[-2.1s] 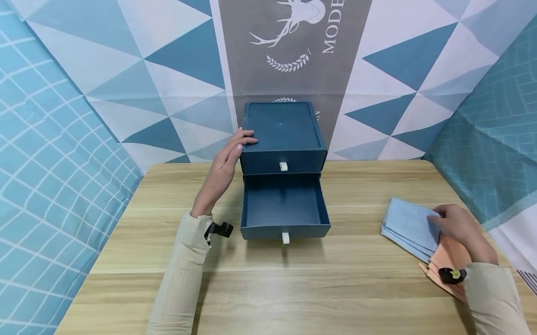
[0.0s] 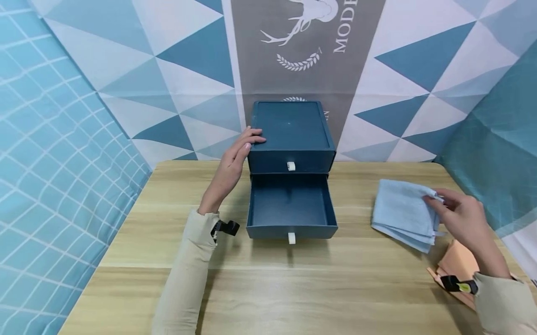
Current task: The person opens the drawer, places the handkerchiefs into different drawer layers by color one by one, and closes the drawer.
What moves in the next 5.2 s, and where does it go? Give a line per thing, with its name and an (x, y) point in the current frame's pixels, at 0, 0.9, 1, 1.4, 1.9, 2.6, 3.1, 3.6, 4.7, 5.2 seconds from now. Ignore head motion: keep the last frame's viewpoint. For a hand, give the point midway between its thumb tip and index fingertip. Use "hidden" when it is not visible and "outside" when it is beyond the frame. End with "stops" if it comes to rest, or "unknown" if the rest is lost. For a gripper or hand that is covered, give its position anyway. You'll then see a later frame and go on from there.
light blue handkerchief: (405, 213) (405, 203) (405, 202) (405, 196) (402, 191) (377, 182) (350, 178) (326, 181) (296, 189) (288, 195)
right hand: (425, 196) (431, 189) (431, 189) (433, 182) (434, 178) (408, 169) (382, 163) (349, 166) (313, 173) (304, 180)

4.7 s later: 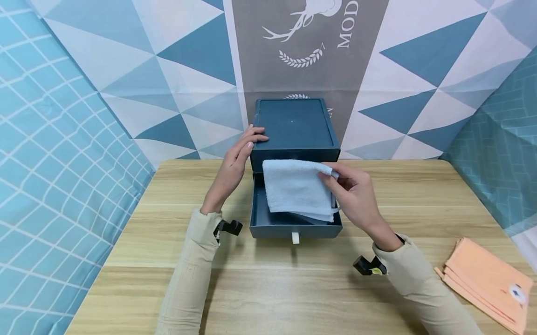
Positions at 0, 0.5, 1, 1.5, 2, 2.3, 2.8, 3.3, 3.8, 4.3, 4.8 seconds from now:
right hand: (317, 173) (307, 180) (303, 185) (300, 184) (306, 185) (310, 183) (312, 185) (298, 241) (279, 274) (271, 245) (270, 245)

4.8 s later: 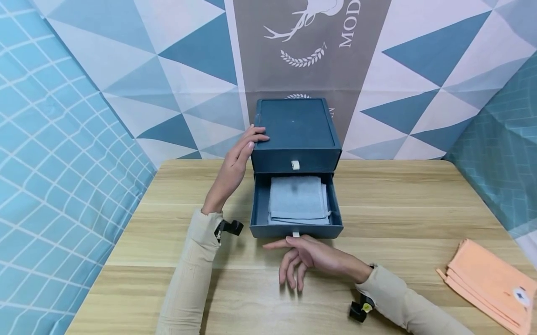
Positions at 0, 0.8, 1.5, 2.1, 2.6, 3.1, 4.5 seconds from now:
dark blue drawer with white tab: (296, 229) (298, 218) (296, 203) (295, 194) (294, 188) (294, 181) (293, 181)
dark blue drawer with white tab: hidden hidden hidden hidden hidden (276, 199) (292, 197)
right hand: (271, 245) (274, 235) (274, 221) (272, 210) (272, 203) (272, 195) (273, 212)

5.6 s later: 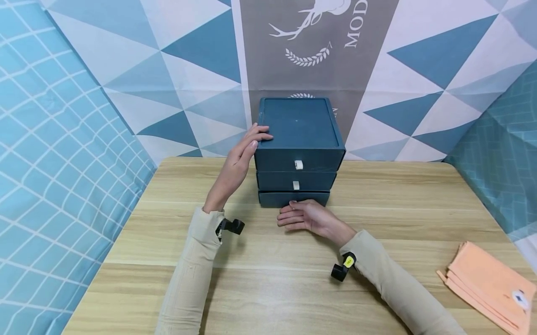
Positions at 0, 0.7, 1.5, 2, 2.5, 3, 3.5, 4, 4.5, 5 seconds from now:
orange handkerchief: (491, 287) (491, 287) (491, 287) (491, 287) (491, 287) (491, 287) (491, 287) (491, 287) (491, 287) (482, 293)
dark blue drawer with white tab: (293, 198) (294, 204) (296, 219) (298, 230) (300, 239) stops
right hand: (280, 209) (281, 218) (284, 238) (285, 256) (286, 273) (287, 292) (333, 292) (397, 246) (440, 233) (448, 250)

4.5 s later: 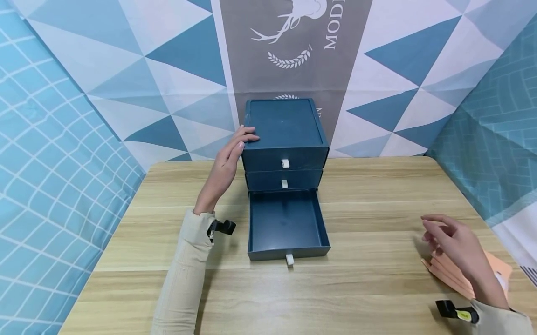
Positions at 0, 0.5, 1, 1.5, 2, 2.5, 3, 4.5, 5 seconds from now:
orange handkerchief: (457, 274) (455, 275) (454, 269) (445, 265) (429, 266) (424, 259) (417, 257) (414, 243) (411, 236)
right hand: (421, 223) (430, 239) (457, 234) (448, 237) (426, 240) (430, 233) (428, 230) (436, 224) (432, 217)

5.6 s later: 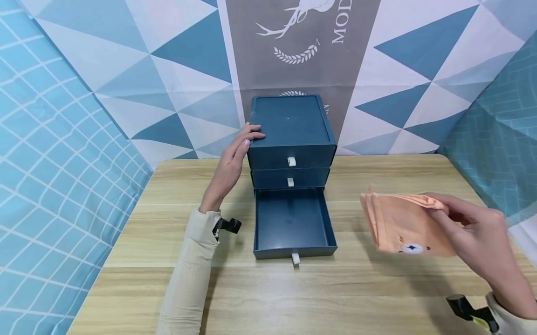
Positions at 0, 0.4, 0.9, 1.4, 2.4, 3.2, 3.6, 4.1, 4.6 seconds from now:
orange handkerchief: (405, 223) (389, 213) (365, 206) (332, 203) (298, 214) (288, 215) (288, 226) stops
right hand: (424, 203) (409, 195) (385, 190) (344, 185) (304, 196) (295, 201) (291, 209) (299, 205) (299, 209)

